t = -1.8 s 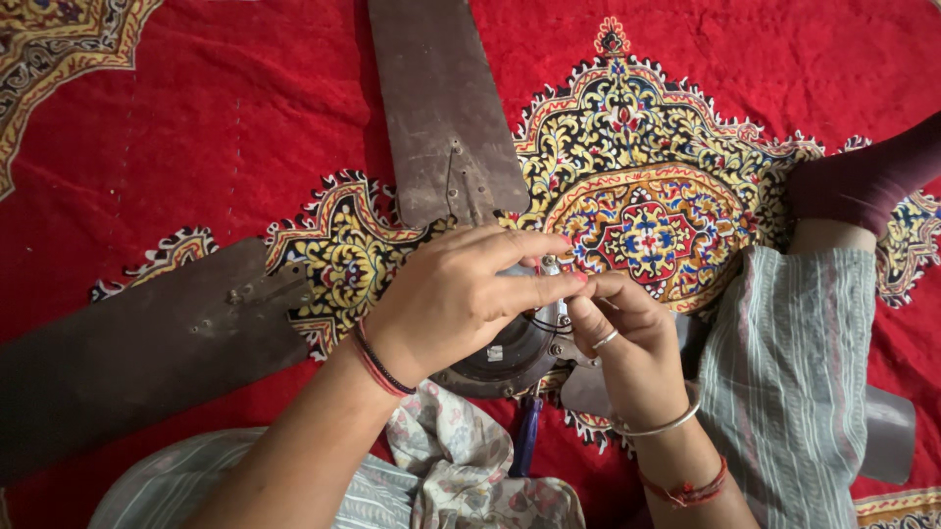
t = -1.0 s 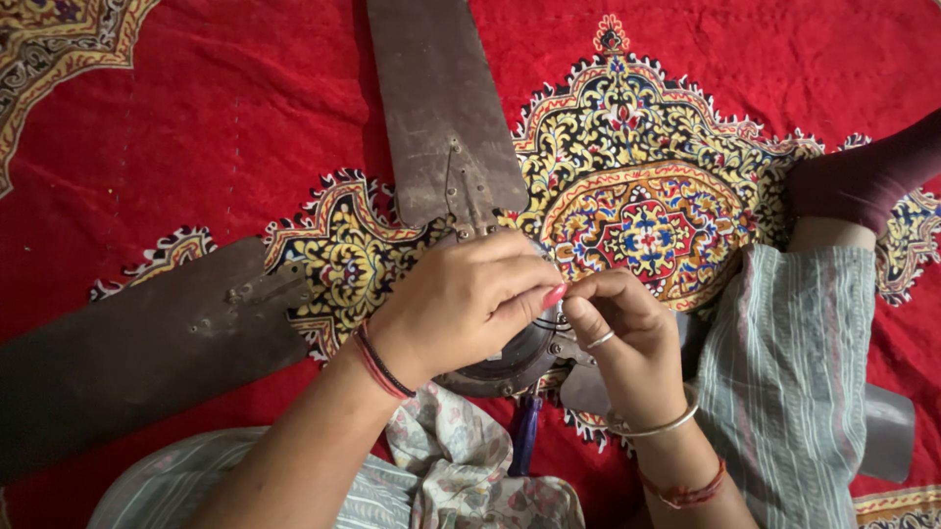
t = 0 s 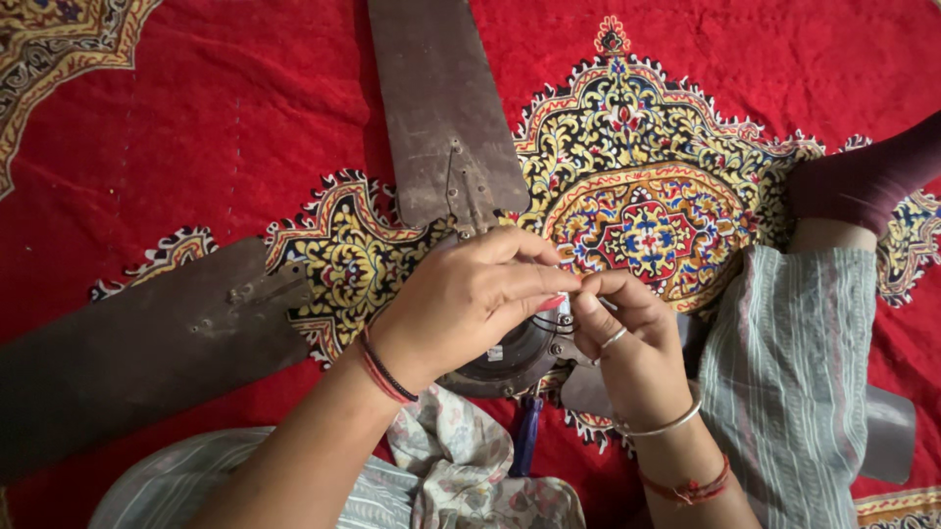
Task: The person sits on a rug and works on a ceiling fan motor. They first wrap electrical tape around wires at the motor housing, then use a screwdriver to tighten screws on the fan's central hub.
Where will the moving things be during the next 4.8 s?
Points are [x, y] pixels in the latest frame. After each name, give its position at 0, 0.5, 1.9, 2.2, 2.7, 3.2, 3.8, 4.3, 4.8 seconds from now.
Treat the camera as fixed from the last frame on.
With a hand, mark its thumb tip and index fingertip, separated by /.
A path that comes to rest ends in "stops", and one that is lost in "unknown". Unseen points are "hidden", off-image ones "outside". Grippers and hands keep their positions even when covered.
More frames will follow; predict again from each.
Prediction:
left hand: [557, 302]/[575, 284] [549, 292]/[534, 284] [549, 290]/[538, 303] [545, 265]/[538, 265] [564, 290]/[545, 285] [555, 270]/[542, 275] [561, 282]/[543, 283] [532, 258]/[517, 272] [543, 274]/[529, 285]
right hand: [587, 301]/[582, 299] [570, 307]/[575, 299] [567, 309]/[576, 300] [580, 302]/[581, 299] [579, 305]/[574, 304] [577, 300]/[583, 295] [572, 304]/[586, 297] [749, 229]/[783, 191] outside

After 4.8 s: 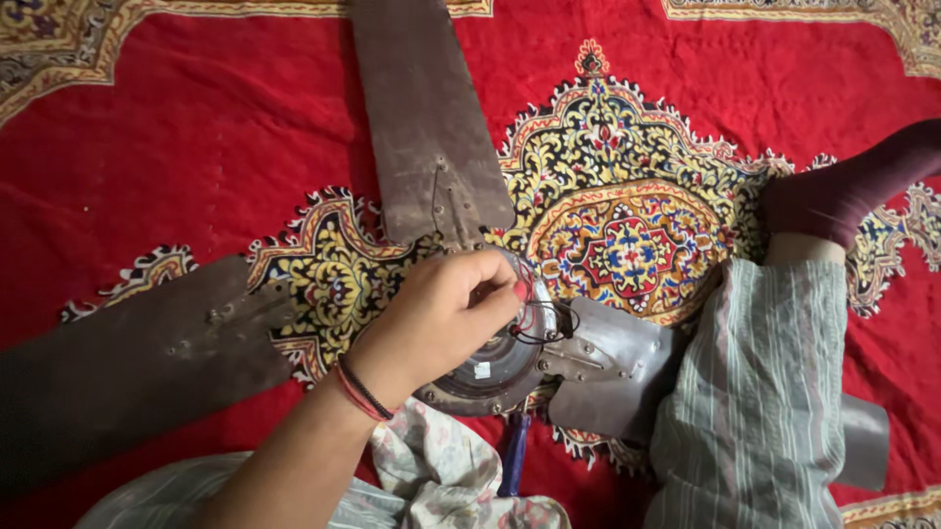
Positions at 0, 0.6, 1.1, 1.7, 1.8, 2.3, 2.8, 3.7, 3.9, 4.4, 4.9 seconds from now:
brown ceiling fan motor with two attached blades: [488, 350] [488, 350] [488, 350] [488, 350] [488, 350] [488, 350] [488, 350] [493, 405] [507, 376] [531, 362] [553, 356]
blue-handled screwdriver: [516, 447] [516, 447] [549, 427] [649, 434] [674, 436] [896, 451] [797, 371] [648, 284] [630, 256] [582, 263] [600, 246]
red and black fan wires: [541, 313] [542, 317] [577, 403] stops
left hand: [521, 291]/[509, 302] [520, 286]/[507, 292] [502, 473]/[489, 429] [501, 352]/[503, 329] [509, 370]/[508, 337] [535, 439]/[622, 398] [498, 355]/[542, 308] [444, 379]/[434, 342] [441, 351]/[425, 323] [466, 312]/[457, 307] [487, 335]/[479, 325]
right hand: [811, 59]/[823, 17] outside/[518, 522] [546, 478]/[543, 451] [623, 442]/[608, 421] [695, 447]/[667, 416] outside/[928, 510] [826, 487]/[825, 426] [651, 334]/[666, 301] [625, 305]/[626, 294] [578, 289]/[582, 283] [596, 284]/[598, 283]

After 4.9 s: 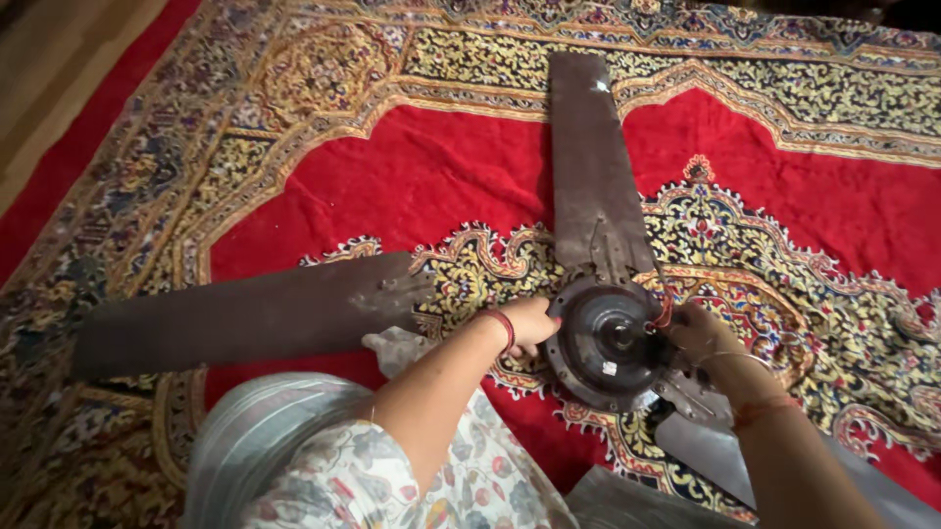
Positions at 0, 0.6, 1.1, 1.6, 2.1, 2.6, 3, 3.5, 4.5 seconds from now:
brown ceiling fan motor with two attached blades: [609, 342] [619, 342] [622, 335] [614, 330] [604, 319] [615, 313] [613, 312] [612, 307] [610, 297]
loose brown fan blade: [250, 314] [250, 319] [265, 310] [265, 310] [265, 310] [270, 316] [256, 317] [370, 307] [379, 297]
blue-handled screwdriver: [669, 301] [750, 270] [666, 289] [654, 292] [651, 286] [661, 281] [671, 263] [636, 268] [636, 250]
left hand: [558, 323]/[553, 324] [407, 265]/[396, 256] [439, 249]/[436, 251] [561, 301]/[538, 332] [561, 280]/[544, 294] [469, 250]/[460, 243] [429, 305]/[431, 270] [522, 306]/[523, 278] [576, 329]/[541, 273]
right hand: [661, 327]/[664, 331] [728, 278]/[742, 274] [656, 306]/[666, 284] [640, 317]/[655, 288] [639, 309]/[657, 291] [646, 302]/[656, 275] [659, 285]/[672, 260] [633, 301]/[647, 270] [633, 276]/[647, 260]

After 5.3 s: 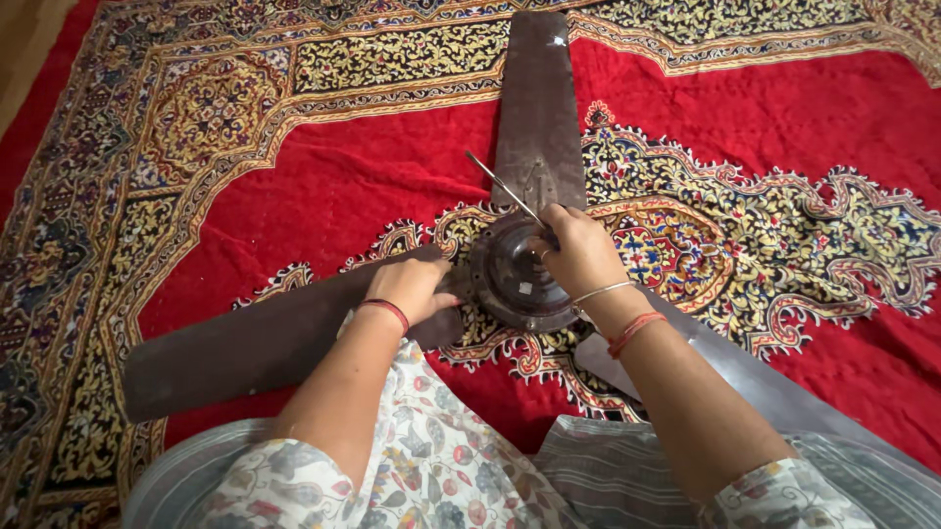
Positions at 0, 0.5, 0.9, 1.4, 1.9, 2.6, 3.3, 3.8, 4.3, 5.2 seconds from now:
blue-handled screwdriver: [532, 216] [531, 214] [527, 220] [529, 226] [527, 208] [531, 198] [526, 268] [508, 248] stops
left hand: [456, 299]/[441, 277] [469, 300]/[452, 283] [470, 302]/[453, 288] [507, 319]/[456, 272] [507, 308]/[457, 260] [477, 301]/[451, 259] [469, 255]/[469, 248] [468, 257]/[472, 247] [471, 265]/[471, 259] [475, 268]/[464, 265]
right hand: [533, 244]/[546, 226] [534, 244]/[545, 225] [531, 248]/[540, 225] [537, 254]/[539, 222] [532, 241]/[539, 215] [530, 237]/[542, 198] [533, 297]/[538, 282] [506, 271]/[510, 279] [502, 263]/[506, 272] [500, 263]/[506, 272]

